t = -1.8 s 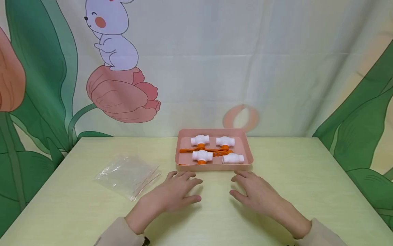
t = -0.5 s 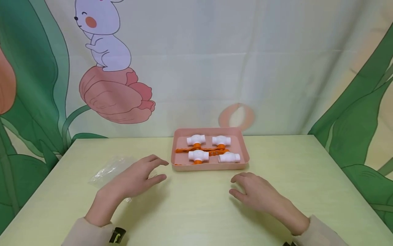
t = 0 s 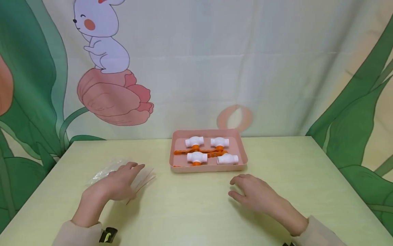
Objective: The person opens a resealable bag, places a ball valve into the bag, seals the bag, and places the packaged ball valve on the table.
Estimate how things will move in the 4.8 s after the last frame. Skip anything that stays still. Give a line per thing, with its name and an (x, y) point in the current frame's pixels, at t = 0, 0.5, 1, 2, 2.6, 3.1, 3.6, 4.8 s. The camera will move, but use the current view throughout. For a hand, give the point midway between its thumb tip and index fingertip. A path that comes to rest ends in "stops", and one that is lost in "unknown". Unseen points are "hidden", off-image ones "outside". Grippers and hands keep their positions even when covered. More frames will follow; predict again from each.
clear resealable plastic bag: (122, 178) (126, 178) (133, 180) (133, 179) (134, 178) (135, 179) (140, 179) (154, 182)
left hand: (143, 173) (140, 176) (149, 176) (147, 172) (148, 171) (148, 169) (150, 171) (164, 175)

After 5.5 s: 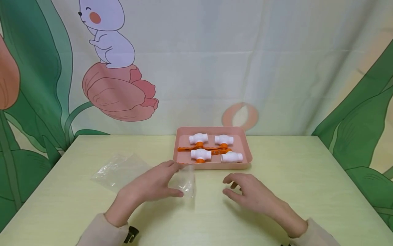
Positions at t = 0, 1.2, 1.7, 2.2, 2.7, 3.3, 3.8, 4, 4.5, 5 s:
clear resealable plastic bag: (174, 182) (193, 188) (196, 189) (197, 190) (199, 191) (200, 194) (201, 192) stops
left hand: (181, 174) (196, 181) (198, 182) (200, 183) (199, 186) (190, 187) stops
right hand: (216, 181) (207, 182) (206, 186) (205, 187) (205, 186) (206, 186) (210, 183) (210, 184) (208, 180) (207, 178)

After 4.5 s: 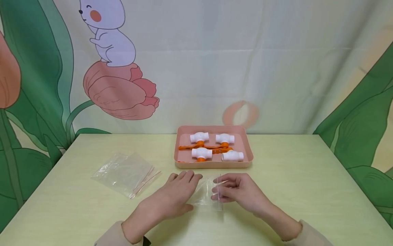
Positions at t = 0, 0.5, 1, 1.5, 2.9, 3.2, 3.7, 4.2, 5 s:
left hand: (192, 185) (191, 184) (186, 183) (196, 178) (192, 178) (192, 179) stops
right hand: (208, 179) (208, 177) (209, 176) (210, 174) (221, 161) (222, 154) (223, 149) (227, 149) (229, 151)

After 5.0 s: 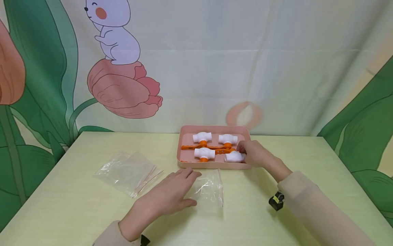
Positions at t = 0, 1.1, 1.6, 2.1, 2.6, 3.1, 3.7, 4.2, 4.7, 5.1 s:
clear resealable plastic bag: (204, 188) (204, 189) (203, 188) (201, 185) (197, 179) (196, 177) (202, 180) (204, 180) (207, 178) (208, 177)
white ball valve with orange handle: (235, 156) (232, 153) (234, 153) (238, 154) (242, 162) (244, 169) (238, 175) (234, 176) (229, 177) (225, 178)
left hand: (194, 181) (194, 182) (194, 181) (193, 178) (191, 172) (190, 172) (197, 174) (198, 174) (201, 172) (201, 173)
right hand: (232, 152) (230, 148) (232, 147) (238, 150) (242, 157) (244, 163) (239, 167) (234, 168) (230, 170) (228, 172)

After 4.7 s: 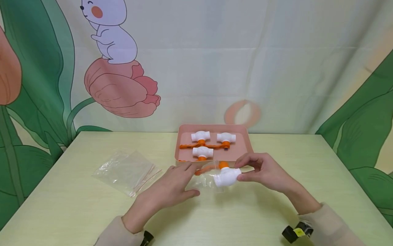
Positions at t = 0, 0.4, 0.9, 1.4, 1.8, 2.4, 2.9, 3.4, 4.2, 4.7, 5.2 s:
white ball valve with orange handle: (227, 176) (223, 177) (217, 177) (215, 178) (213, 178) (213, 178) (215, 178) (213, 179) (212, 179) (212, 179) (215, 183)
left hand: (199, 171) (199, 172) (204, 171) (205, 171) (206, 171) (206, 170) (207, 171) (208, 171) (206, 171) (207, 170) (209, 168)
right hand: (228, 168) (226, 170) (220, 172) (218, 173) (217, 171) (218, 165) (218, 169) (218, 168) (215, 162) (212, 167) (214, 167)

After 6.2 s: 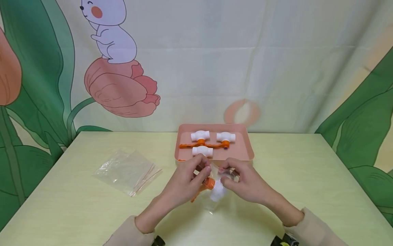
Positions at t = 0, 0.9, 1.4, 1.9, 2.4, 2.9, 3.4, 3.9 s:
white ball valve with orange handle: (216, 187) (213, 185) (215, 185) (215, 182) (216, 180) stops
left hand: (205, 165) (198, 162) (200, 163) (197, 163) (197, 162) (197, 162) (198, 160) (200, 163)
right hand: (215, 171) (214, 168) (214, 168) (218, 166) (220, 166) stops

